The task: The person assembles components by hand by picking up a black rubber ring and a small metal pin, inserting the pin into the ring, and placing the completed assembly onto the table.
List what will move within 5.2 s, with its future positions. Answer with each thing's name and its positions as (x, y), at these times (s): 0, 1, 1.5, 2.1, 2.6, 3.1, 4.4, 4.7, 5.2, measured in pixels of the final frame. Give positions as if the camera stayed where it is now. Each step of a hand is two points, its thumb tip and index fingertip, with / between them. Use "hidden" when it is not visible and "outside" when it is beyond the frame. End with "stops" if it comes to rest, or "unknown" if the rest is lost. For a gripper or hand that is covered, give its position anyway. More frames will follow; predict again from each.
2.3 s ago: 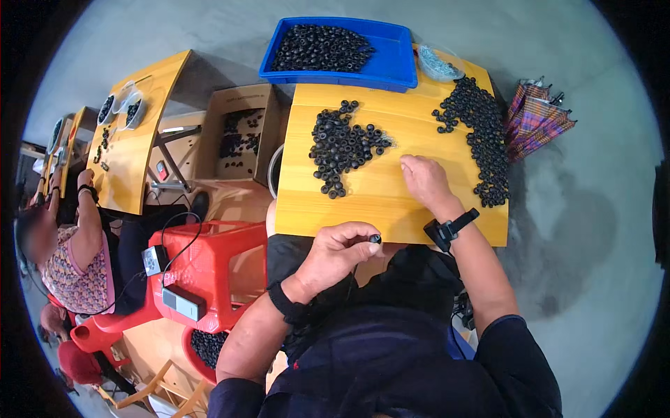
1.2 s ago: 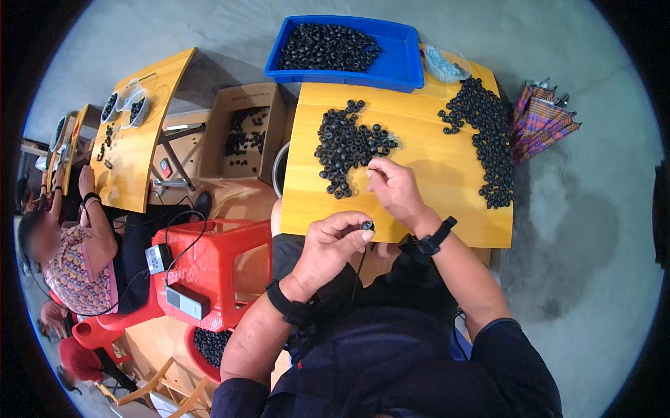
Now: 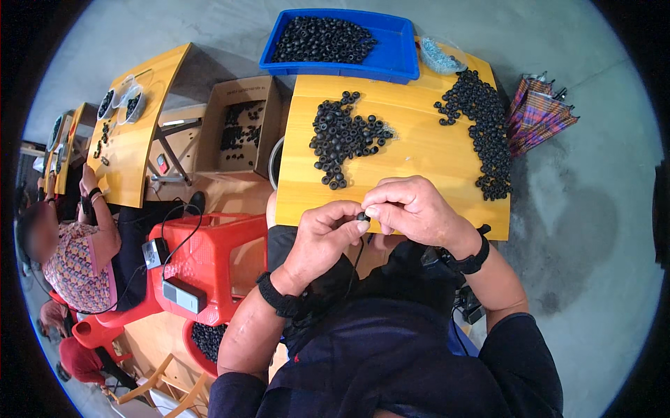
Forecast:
black rubber ring: (362, 217) (364, 221) (366, 223) (375, 229) (371, 233) (370, 229) hidden hidden (434, 158)
black rubber ring: (365, 213) (368, 218) (369, 222) (378, 228) (374, 233) (372, 230) hidden hidden hidden
left hand: (362, 223)/(368, 214) (368, 226)/(371, 220) (371, 229)/(376, 227) (381, 234)/(385, 231) (379, 241)/(382, 238) (379, 235)/(383, 233) (370, 248)/(377, 241) (363, 246)/(370, 235) (328, 205)/(325, 200)
right hand: (373, 210)/(367, 210) (374, 210)/(370, 216) (376, 215)/(372, 222) (387, 225)/(377, 230) (383, 228)/(376, 231) (379, 219)/(373, 235) (364, 235)/(379, 264) (358, 228)/(365, 259) (428, 159)/(439, 158)

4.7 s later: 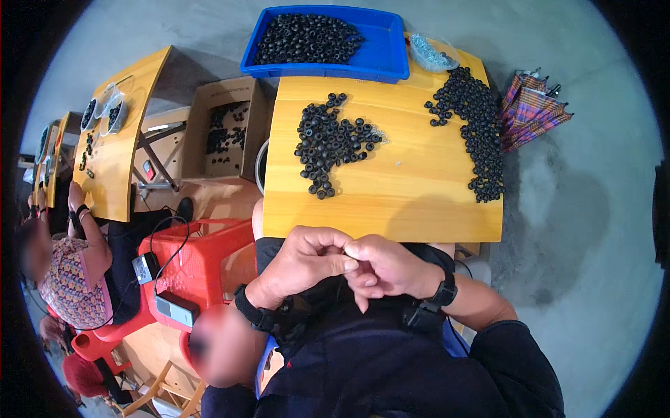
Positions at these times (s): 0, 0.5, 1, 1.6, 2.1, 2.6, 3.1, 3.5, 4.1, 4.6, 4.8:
black rubber ring: hidden hidden hidden (361, 157) (361, 164) (363, 176) (351, 194) (340, 211) (335, 224) (350, 216) (354, 213)
small metal pin: (398, 163) (398, 163) (398, 163) (398, 163) (398, 163) (398, 163) (398, 163) (398, 163) (390, 171) (382, 179) (379, 183)
left hand: (353, 262)/(360, 250) (316, 214)/(312, 209) (322, 204)/(319, 195) (331, 197)/(323, 191) (332, 197)/(325, 189) (327, 199)/(318, 189) (341, 212)/(345, 202) (341, 217)/(343, 206) (338, 229)/(340, 223) (348, 224)/(352, 217) (352, 219)/(356, 211)
right hand: (347, 243)/(356, 275) (418, 163)/(430, 160) (407, 164)/(410, 165) (382, 164)/(381, 158) (363, 167)/(365, 160) (361, 182)/(367, 177) (347, 208)/(348, 210) (348, 190)/(351, 203) (364, 170)/(369, 173) (393, 166)/(397, 165) (383, 183)/(377, 180)

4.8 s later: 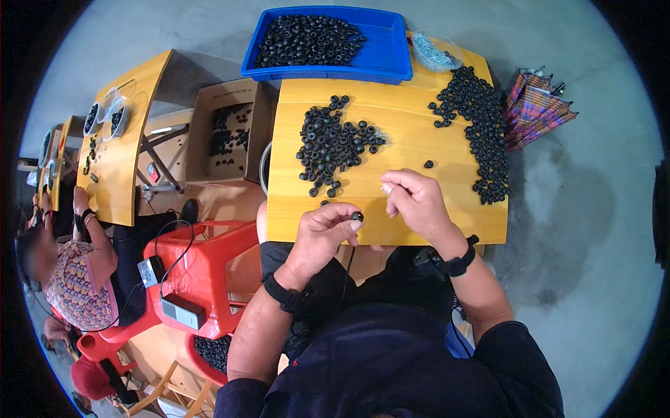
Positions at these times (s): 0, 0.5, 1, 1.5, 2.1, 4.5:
black rubber ring: (357, 216) (354, 221) (348, 228) (343, 219) (327, 220) (363, 245)
small metal pin: (382, 186) (359, 221) hidden hidden hidden hidden
black rubber ring: hidden hidden hidden hidden (359, 180) (400, 205)
left hand: (356, 223)/(359, 214) (354, 226)/(358, 217) (354, 233)/(358, 226) (343, 227)/(347, 216) (328, 225)/(330, 218) (359, 251)/(367, 240)
right hand: (386, 186)/(381, 183) (365, 222)/(364, 217) (363, 237)/(354, 227) (344, 170)/(353, 174) (356, 182)/(358, 179) (411, 201)/(391, 203)

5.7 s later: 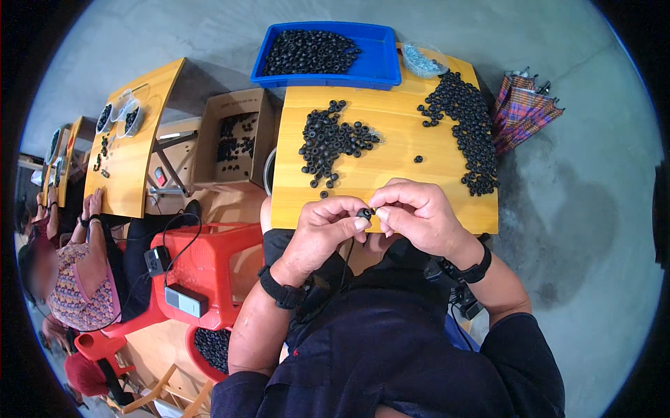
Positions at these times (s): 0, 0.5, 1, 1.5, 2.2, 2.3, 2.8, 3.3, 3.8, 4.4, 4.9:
black rubber ring: (363, 213) (362, 215) (362, 217) (359, 215) (362, 219) (364, 218) (363, 224) (367, 233) hidden hidden hidden
black rubber ring: (373, 211) (367, 215) (365, 216) (362, 214) (364, 219) (366, 218) (365, 224) hidden hidden hidden hidden
left hand: (362, 220)/(368, 210) (364, 222)/(368, 213) (367, 224)/(369, 219) (362, 221)/(366, 216) (366, 225)/(370, 222) (367, 224)/(370, 219) (371, 231)/(375, 225) (375, 242)/(378, 234) (370, 244)/(372, 238) (376, 240)/(379, 237) (378, 239)/(382, 235)
right hand: (384, 212)/(373, 207) (381, 216)/(367, 211) (377, 219)/(368, 222) (372, 214)/(363, 212) (370, 209)/(365, 219) (373, 209)/(367, 218) (370, 213)/(369, 233) (372, 227)/(371, 252) (364, 226)/(372, 255) (371, 221)/(375, 251) (376, 218)/(378, 249)

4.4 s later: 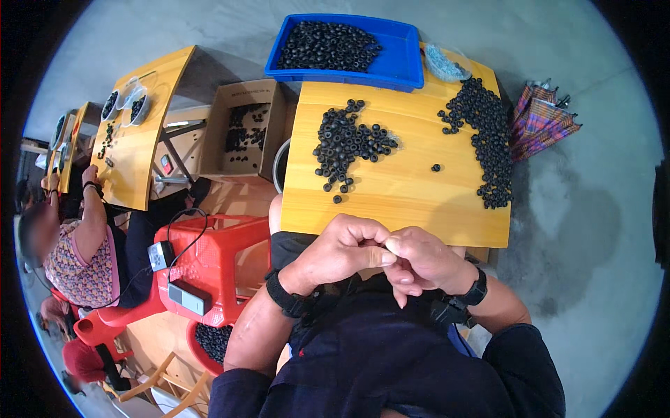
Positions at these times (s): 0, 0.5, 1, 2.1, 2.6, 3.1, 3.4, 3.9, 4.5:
black rubber ring: hidden hidden hidden hidden hidden (370, 187) (364, 207) (361, 225) (366, 214)
small metal pin: hidden hidden hidden hidden hidden hidden hidden (394, 145) (402, 169)
left hand: (392, 256)/(395, 252) (394, 255)/(399, 251) (396, 257)/(400, 248) (345, 222)/(343, 214) (348, 220)/(347, 215) (355, 203)/(355, 190) (364, 215)/(369, 202) (361, 231)/(365, 225) (364, 221)/(369, 212)
right hand: (388, 236)/(390, 266) (394, 234)/(393, 265) (396, 236)/(395, 269) (436, 173)/(441, 172) (377, 164)/(385, 162) (375, 183)/(372, 190) (372, 197)/(369, 209) (401, 153)/(407, 148) (404, 169)/(406, 170)

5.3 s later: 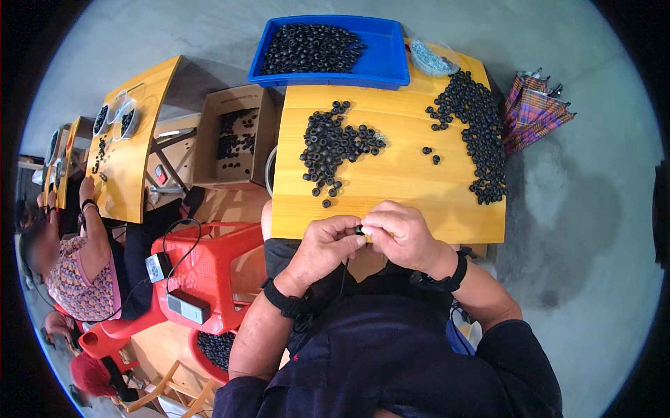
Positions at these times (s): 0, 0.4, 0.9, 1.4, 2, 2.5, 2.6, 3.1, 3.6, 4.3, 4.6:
black rubber ring: (359, 230) (358, 231) (358, 233) (355, 222) (358, 221) (360, 224) (357, 224) (358, 229) (361, 233) (368, 247) (371, 251)
black rubber ring: hidden hidden hidden hidden (367, 209) (363, 218) (362, 219) (361, 228) (363, 231) (370, 246) (373, 250)
left hand: (360, 236)/(365, 228) (361, 239)/(365, 232) (363, 240)/(366, 232) (356, 231)/(359, 222) (358, 229)/(361, 218) (360, 232)/(365, 223) (359, 232)/(364, 223) (361, 235)/(365, 229) (365, 239)/(367, 237) (376, 258)/(378, 249) (379, 257)/(385, 255)
right hand: (371, 228)/(366, 224) (368, 213)/(365, 209) (344, 170)/(341, 165) (352, 172)/(358, 170) (374, 205)/(370, 208) (371, 217)/(364, 219) (369, 218)/(362, 220) (371, 226)/(360, 227) (369, 222)/(363, 228) (379, 242)/(370, 240) (377, 244)/(374, 260)

